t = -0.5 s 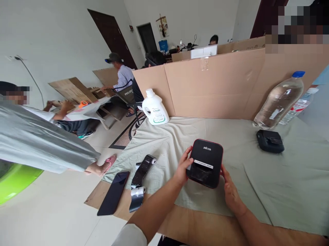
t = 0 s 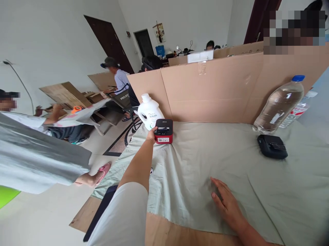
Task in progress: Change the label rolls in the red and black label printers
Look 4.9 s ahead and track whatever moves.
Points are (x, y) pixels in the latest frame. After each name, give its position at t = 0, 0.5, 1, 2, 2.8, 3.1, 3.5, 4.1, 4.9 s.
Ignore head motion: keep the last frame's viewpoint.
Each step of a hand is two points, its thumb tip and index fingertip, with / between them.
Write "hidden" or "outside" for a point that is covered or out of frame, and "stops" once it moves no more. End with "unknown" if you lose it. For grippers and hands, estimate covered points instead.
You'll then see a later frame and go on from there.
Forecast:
small black label printer: (272, 147) (272, 147) (271, 144) (216, 183) (219, 191) stops
left hand: (159, 127)/(160, 126) (161, 130)/(159, 126) (208, 180)/(208, 168) (204, 177)/(207, 171) (208, 185)/(210, 177) (208, 185)/(208, 169) (208, 185)/(211, 169) (208, 185)/(208, 171) (208, 169)/(210, 170)
right hand: (213, 193)/(210, 180) (209, 202)/(205, 187) (262, 146)/(276, 139) (221, 186)/(220, 182) (225, 194)/(229, 180) (219, 187)/(227, 172) (218, 189)/(227, 172) (223, 190)/(229, 177) (225, 189)/(226, 177)

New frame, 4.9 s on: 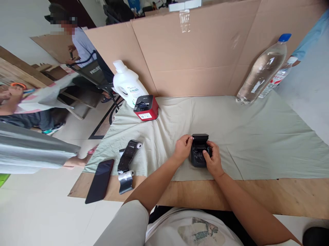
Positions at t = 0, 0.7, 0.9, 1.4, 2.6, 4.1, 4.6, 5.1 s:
white label roll with dark tail: (126, 181) (126, 181) (126, 181) (126, 181) (180, 159) (201, 148) hidden hidden
black label roll with short tail: hidden hidden (206, 144) (156, 166) hidden (141, 171) stops
left hand: (192, 137)/(193, 138) (204, 147)/(205, 149) (203, 149)/(205, 145) (159, 162)/(161, 155) (181, 154)/(186, 149) (193, 144)/(197, 134) (196, 155)/(200, 147) (186, 153)/(192, 144)
right hand: (205, 150)/(207, 142) (210, 149)/(208, 141) (212, 149)/(209, 142) (211, 149)/(208, 142) (203, 151)/(207, 142) (205, 156)/(204, 156) (200, 156)/(204, 146) (189, 163)/(198, 145)

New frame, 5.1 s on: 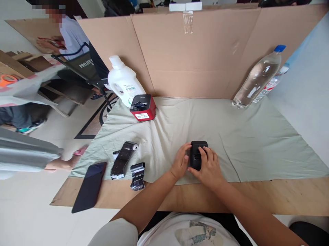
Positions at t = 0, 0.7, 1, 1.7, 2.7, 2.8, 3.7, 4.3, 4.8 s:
red and black label printer: (143, 108) (143, 108) (143, 108) (145, 110) (194, 141) stops
small black label printer: (198, 154) (240, 114) (242, 113) (243, 117) stops
black label roll with white streaks: hidden hidden hidden hidden hidden hidden (194, 141) (196, 139) (141, 149)
left hand: (186, 156)/(192, 147) (198, 164)/(201, 152) (197, 173)/(198, 157) (136, 108)/(136, 105) (183, 146)/(183, 133) (183, 147)/(185, 133) (185, 138)/(187, 131) (194, 140)/(196, 136) (142, 141)/(146, 135)
right hand: (189, 166)/(198, 148) (233, 118)/(241, 110) (229, 115)/(239, 109) unknown

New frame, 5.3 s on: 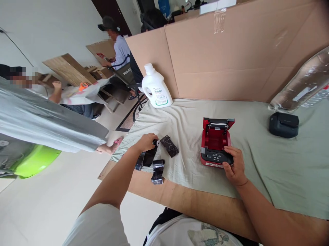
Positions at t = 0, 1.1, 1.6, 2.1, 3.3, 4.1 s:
red and black label printer: (216, 147) (217, 144) (218, 145) (218, 145) (215, 146) (164, 114)
black label roll with long tail: (150, 153) (220, 151) (223, 148) hidden hidden hidden
left hand: (151, 146)/(158, 142) (216, 145)/(216, 142) (214, 128)/(214, 118) (210, 160)/(211, 144) (202, 144)/(199, 133) (154, 110)/(156, 111)
right hand: (224, 161)/(224, 150) (220, 163)/(218, 155) (220, 163)/(220, 157) (215, 163)/(224, 151) (231, 152)/(226, 142) (213, 158)/(210, 151)

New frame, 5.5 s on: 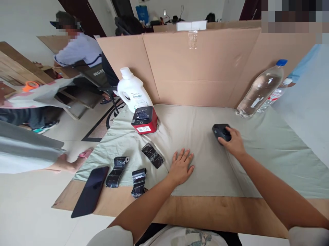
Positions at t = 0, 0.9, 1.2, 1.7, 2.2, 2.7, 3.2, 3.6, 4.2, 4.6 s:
small black label printer: (222, 133) (195, 161) (195, 162) (196, 161) (197, 161) (197, 159) (198, 160) (198, 160) (194, 160) (195, 160)
white label roll with dark tail: hidden hidden hidden hidden hidden (197, 154) (199, 154) (201, 154) (181, 169) (150, 184)
left hand: (193, 166)/(194, 155) (184, 163)/(189, 150) (183, 159)/(186, 150) (190, 157)/(191, 145) (189, 158)/(190, 145) (190, 144)/(189, 147) (200, 155)/(198, 156) (201, 155)/(201, 153) (184, 164)/(187, 159) (152, 179)/(156, 172)
right hand: (219, 138)/(226, 127) (195, 175)/(196, 161) (200, 164)/(203, 154) (200, 160)/(206, 148) (201, 161)/(206, 149) (200, 159)/(204, 153) (207, 158)/(206, 152) (207, 158)/(206, 152) (206, 159)/(203, 152) (204, 158)/(202, 152)

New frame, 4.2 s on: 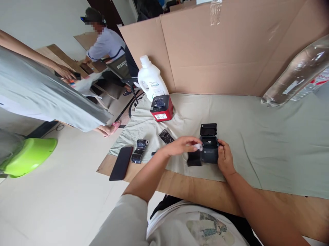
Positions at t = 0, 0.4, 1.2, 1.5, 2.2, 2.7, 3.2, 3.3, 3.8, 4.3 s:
small black label printer: (209, 146) (210, 146) (213, 142) (214, 141) (213, 143) (214, 143) (218, 144) (217, 145) (213, 146) (257, 116)
white label roll with dark tail: (195, 153) (167, 164) (167, 162) stops
black label roll with short tail: (154, 154) (154, 154) (212, 149) (211, 148) (211, 147) (211, 147) hidden hidden hidden hidden
left hand: (199, 149)/(202, 145) (168, 160)/(171, 154) (210, 147)/(210, 141) (209, 144)/(211, 140) (203, 140)/(201, 133) (203, 129)/(202, 123) (205, 147)/(210, 141) (207, 150)/(210, 141) (198, 149)/(202, 140) (213, 167)/(221, 157)
right hand: (221, 147)/(218, 141) (219, 146)/(217, 140) (215, 149)/(219, 140) (214, 149)/(217, 141) (220, 148)/(218, 141) (219, 148)/(221, 141) (221, 151)/(220, 141) (218, 152)/(217, 143) (202, 156)/(208, 143) (247, 125)/(258, 113)

